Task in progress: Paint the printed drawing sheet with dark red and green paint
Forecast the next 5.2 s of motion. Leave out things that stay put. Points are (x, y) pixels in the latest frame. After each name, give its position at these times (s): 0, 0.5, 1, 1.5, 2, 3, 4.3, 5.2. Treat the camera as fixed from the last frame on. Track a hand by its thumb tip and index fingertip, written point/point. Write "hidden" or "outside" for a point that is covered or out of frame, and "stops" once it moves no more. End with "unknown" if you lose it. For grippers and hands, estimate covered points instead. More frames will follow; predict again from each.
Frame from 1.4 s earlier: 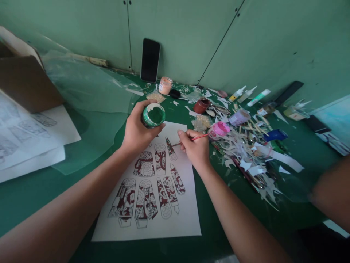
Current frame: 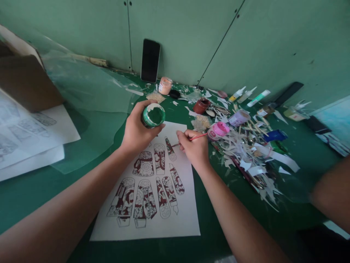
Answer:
green paint jar: (154, 116) (163, 124) (167, 129) (158, 119) (156, 117) (153, 118) (149, 115) (160, 126)
thin red paintbrush: (190, 140) (204, 136) (201, 137) (205, 138) (194, 143) (192, 144) (215, 192) (223, 195)
printed drawing sheet with dark red paint: (149, 183) (149, 183) (149, 183) (149, 183) (149, 183) (149, 183) (150, 215) (151, 216)
left hand: (161, 124)/(156, 104) (165, 132)/(169, 113) (166, 136)/(175, 117) (164, 129)/(162, 108) (163, 127)/(159, 106) (162, 128)/(157, 107) (167, 124)/(154, 104) (169, 137)/(165, 114)
right hand: (177, 131)/(183, 146) (209, 122)/(193, 133) (195, 123)/(187, 134) (204, 122)/(197, 137) (184, 129)/(187, 146) (178, 134)/(182, 150) (196, 175)/(198, 196) (209, 174)/(206, 193)

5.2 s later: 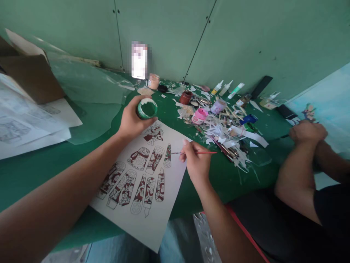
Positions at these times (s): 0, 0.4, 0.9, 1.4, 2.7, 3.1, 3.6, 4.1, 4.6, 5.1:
green paint jar: (147, 110) (155, 119) (155, 118) (154, 122) (152, 113) stops
thin red paintbrush: (194, 153) (181, 124) (181, 125) (182, 126) (187, 152) (186, 153) (186, 153) (187, 153) stops
left hand: (155, 118)/(151, 100) (156, 127)/(161, 107) (154, 126)/(160, 106) (152, 129)/(160, 109) (157, 123)/(155, 104) stops
right hand: (184, 139)/(184, 155) (177, 107)/(168, 122) (174, 111)/(168, 122) (176, 112)/(171, 124) (172, 143)/(175, 159) (172, 143)/(176, 159) (172, 143)/(178, 160) (174, 144)/(179, 160) stops

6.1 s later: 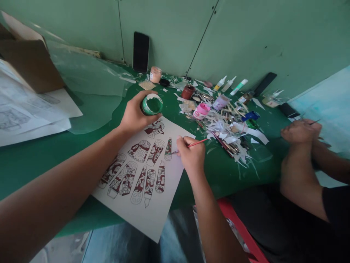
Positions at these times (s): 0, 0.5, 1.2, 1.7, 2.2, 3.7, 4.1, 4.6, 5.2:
green paint jar: (152, 105) (153, 105) (153, 105) (155, 110) (157, 113) (155, 106) stops
thin red paintbrush: (190, 145) (189, 146) (191, 147) (202, 124) (187, 118) (191, 150) stops
left hand: (159, 115)/(157, 94) (159, 116)/(157, 95) (160, 115)/(157, 95) (159, 119)/(162, 99) (156, 122)/(163, 101) (160, 118)/(159, 96) stops
right hand: (178, 137)/(184, 152) (179, 138)/(185, 153) (180, 137)/(187, 152) (195, 106)/(185, 123) (183, 103)/(175, 115) (180, 139)/(184, 155) stops

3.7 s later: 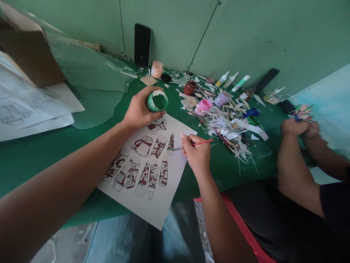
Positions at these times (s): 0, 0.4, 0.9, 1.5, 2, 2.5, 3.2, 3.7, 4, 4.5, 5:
green paint jar: (157, 102) (156, 102) (156, 101) (156, 101) (156, 101) (156, 101) (156, 100) (152, 98) (156, 103) (161, 112) (162, 112)
thin red paintbrush: (194, 145) (196, 145) (195, 144) (195, 144) (195, 144) (194, 144) (194, 144) (193, 126) (203, 114) (188, 112) (192, 114)
left hand: (162, 113)/(162, 91) (162, 112)/(161, 90) (163, 112)/(161, 91) (162, 112)/(161, 91) (163, 112)/(161, 91) (162, 112)/(161, 91) (162, 112)/(161, 91) (161, 108)/(158, 87) (160, 114)/(163, 93) (161, 121)/(170, 103) (162, 121)/(170, 103)
right hand: (182, 134)/(186, 150) (184, 134)/(188, 150) (183, 134)/(184, 149) (184, 134)/(185, 149) (184, 134)/(185, 149) (185, 134)/(185, 149) (185, 134)/(185, 149) (185, 114)/(187, 128) (200, 95)/(191, 114) (178, 98)/(174, 114) (186, 98)/(181, 112)

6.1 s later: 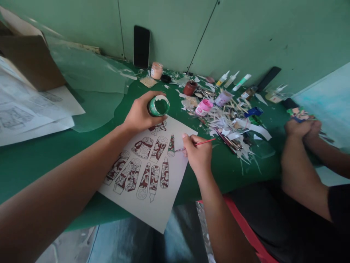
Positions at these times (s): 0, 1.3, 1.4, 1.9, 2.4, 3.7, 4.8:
green paint jar: (159, 107) (160, 106) (160, 106) (160, 106) (160, 106) (163, 114) (161, 109)
thin red paintbrush: (196, 145) (194, 145) (194, 145) (192, 145) (192, 144) (192, 120) (192, 157)
left hand: (164, 117)/(165, 97) (166, 118)/(166, 97) (166, 118)/(166, 97) (165, 118)/(165, 97) (165, 118)/(165, 97) (162, 123)/(172, 103) (165, 119)/(167, 99)
right hand: (183, 134)/(187, 151) (182, 133)/(184, 150) (180, 134)/(183, 150) (178, 136)/(182, 152) (178, 135)/(182, 151) (186, 104)/(180, 117) (180, 142)/(181, 161)

